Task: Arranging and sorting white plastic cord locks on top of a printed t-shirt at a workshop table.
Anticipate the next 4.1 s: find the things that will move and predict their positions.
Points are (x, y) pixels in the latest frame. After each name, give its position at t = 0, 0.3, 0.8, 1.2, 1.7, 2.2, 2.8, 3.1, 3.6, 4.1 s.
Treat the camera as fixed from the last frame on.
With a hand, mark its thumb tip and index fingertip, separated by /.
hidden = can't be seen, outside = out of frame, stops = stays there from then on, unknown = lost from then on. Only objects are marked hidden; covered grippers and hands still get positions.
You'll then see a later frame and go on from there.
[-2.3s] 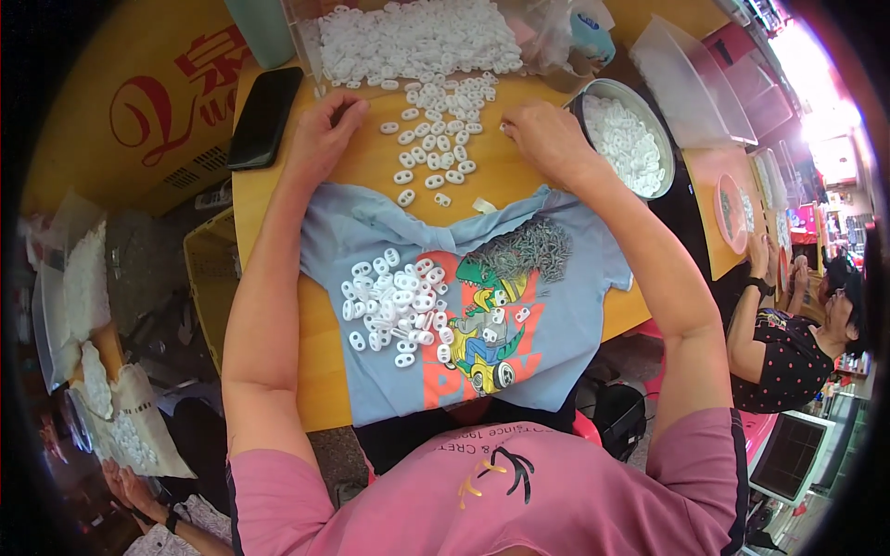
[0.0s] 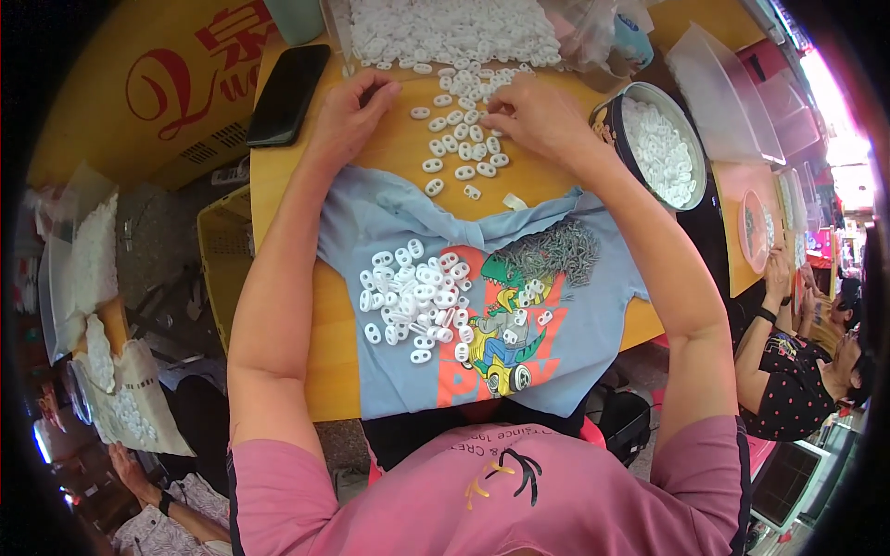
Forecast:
small white plastic cord lock: hidden (486, 102) (536, 285) stops
right hand: (497, 112)/(502, 102) (487, 113)/(497, 108) (537, 267)/(530, 259) (477, 191)/(486, 183) (479, 196)/(485, 185) (521, 227)/(520, 218) (517, 141)/(511, 117) (535, 106)/(534, 98) (530, 95)/(538, 92) (517, 98)/(515, 94)

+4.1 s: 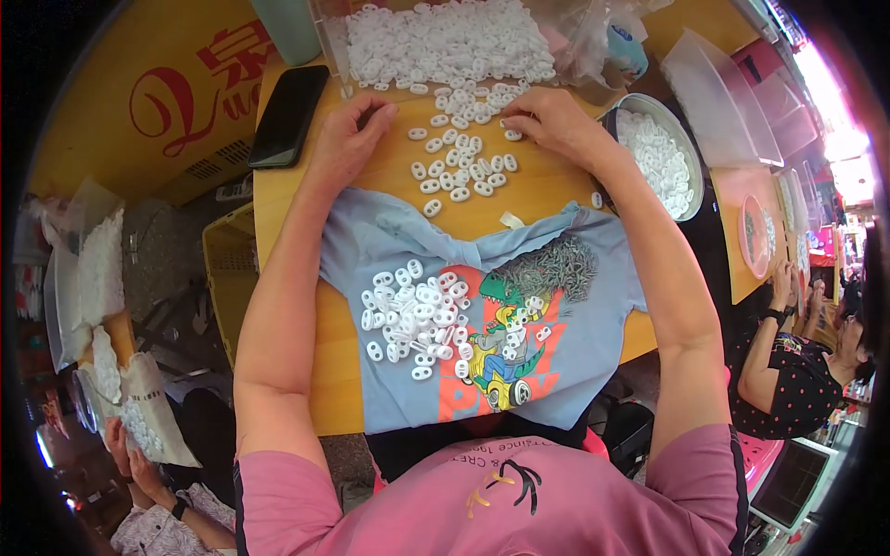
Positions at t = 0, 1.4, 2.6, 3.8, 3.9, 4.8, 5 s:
right hand: (511, 115)/(509, 111) (474, 146)/(472, 131) (486, 91)/(487, 82) (512, 124)/(514, 108) (508, 130)/(505, 115) (511, 115)/(490, 98) (497, 109)/(469, 95)

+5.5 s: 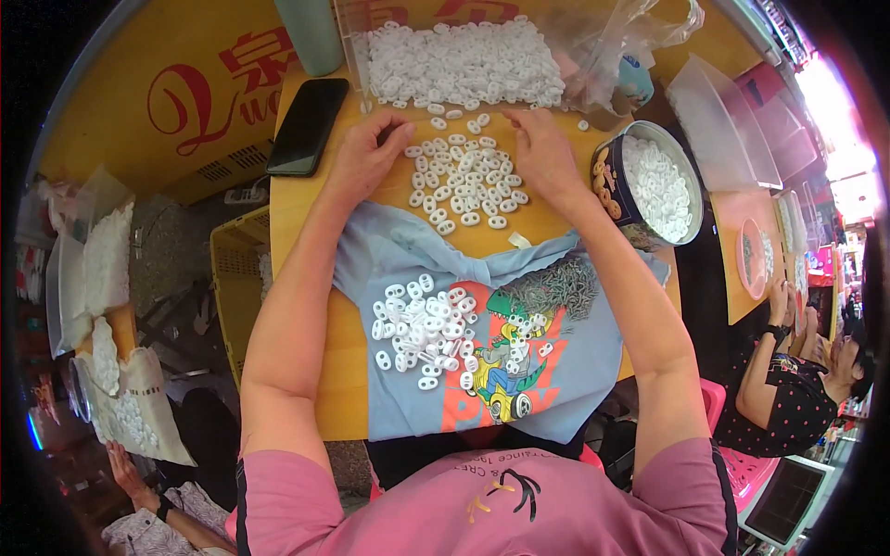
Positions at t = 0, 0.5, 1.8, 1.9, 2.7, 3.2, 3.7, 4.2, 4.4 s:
small white plastic cord lock: hidden hidden hidden hidden hidden (467, 146) (500, 297) (502, 315) (502, 315)
right hand: (520, 133)/(504, 119) (547, 111)/(550, 107) (498, 160)/(505, 152) (498, 161)/(507, 151) (489, 199)/(489, 198) (467, 151)/(481, 146) (499, 264)/(497, 259) (453, 168)/(455, 159) (453, 171)/(456, 164)

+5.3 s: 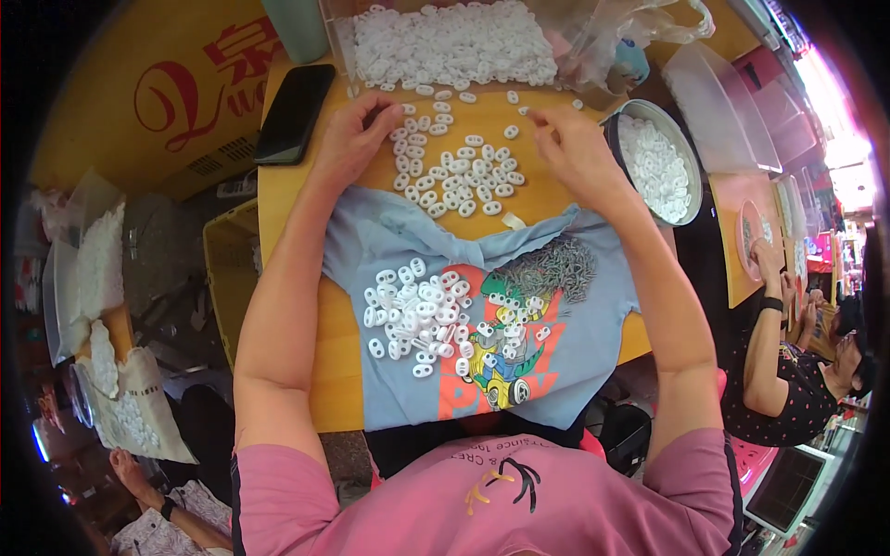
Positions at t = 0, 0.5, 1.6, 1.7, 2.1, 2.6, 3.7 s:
right hand: (531, 136)/(528, 122) (525, 112)/(531, 104) (526, 91)/(527, 84) (514, 99)/(514, 93) (471, 109)/(452, 94) (460, 121)/(438, 110) (435, 14)/(447, 7)

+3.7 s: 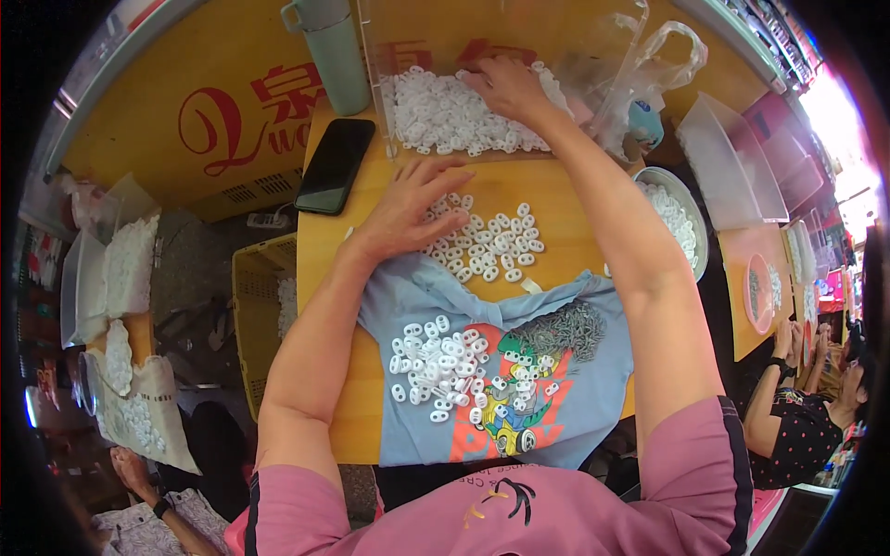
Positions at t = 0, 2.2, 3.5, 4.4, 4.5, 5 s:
handful of white plastic cord locks: (489, 95) (488, 250) hidden hidden hidden hidden
left hand: (466, 217)/(467, 179) (450, 193)/(444, 195) stops
right hand: (465, 77)/(476, 69) (495, 258)/(500, 237) (497, 195)/(504, 188) (513, 189)/(507, 169) (519, 191)/(518, 173) (501, 195)/(505, 182)

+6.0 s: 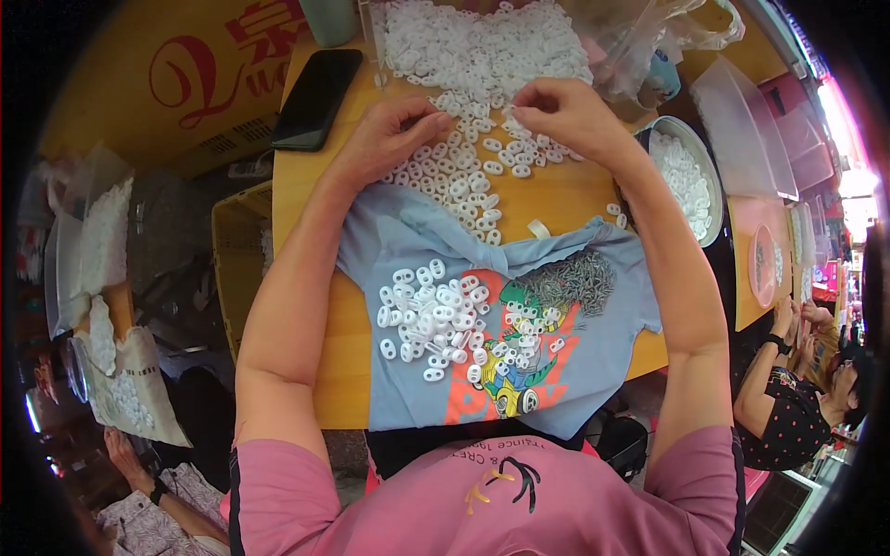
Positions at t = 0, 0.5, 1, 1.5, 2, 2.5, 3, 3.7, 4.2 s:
small clump of white cord locks: hidden hidden hidden (478, 100) (525, 160) (519, 345) stops
left hand: (445, 119)/(440, 127) (443, 120)/(440, 128) (438, 117)/(440, 122) (439, 116)/(438, 119) (436, 116)/(436, 121) (436, 112)/(441, 110) (427, 101)/(441, 94) (422, 100)/(440, 93) (426, 104)/(442, 100)
right hand: (518, 115)/(517, 109) (540, 266)/(528, 257) (464, 120)/(474, 100) (485, 103)/(486, 97) (534, 151)/(518, 152) (540, 349)/(527, 335) (491, 110)/(488, 95) (492, 123)/(496, 105) (474, 120)/(472, 78)

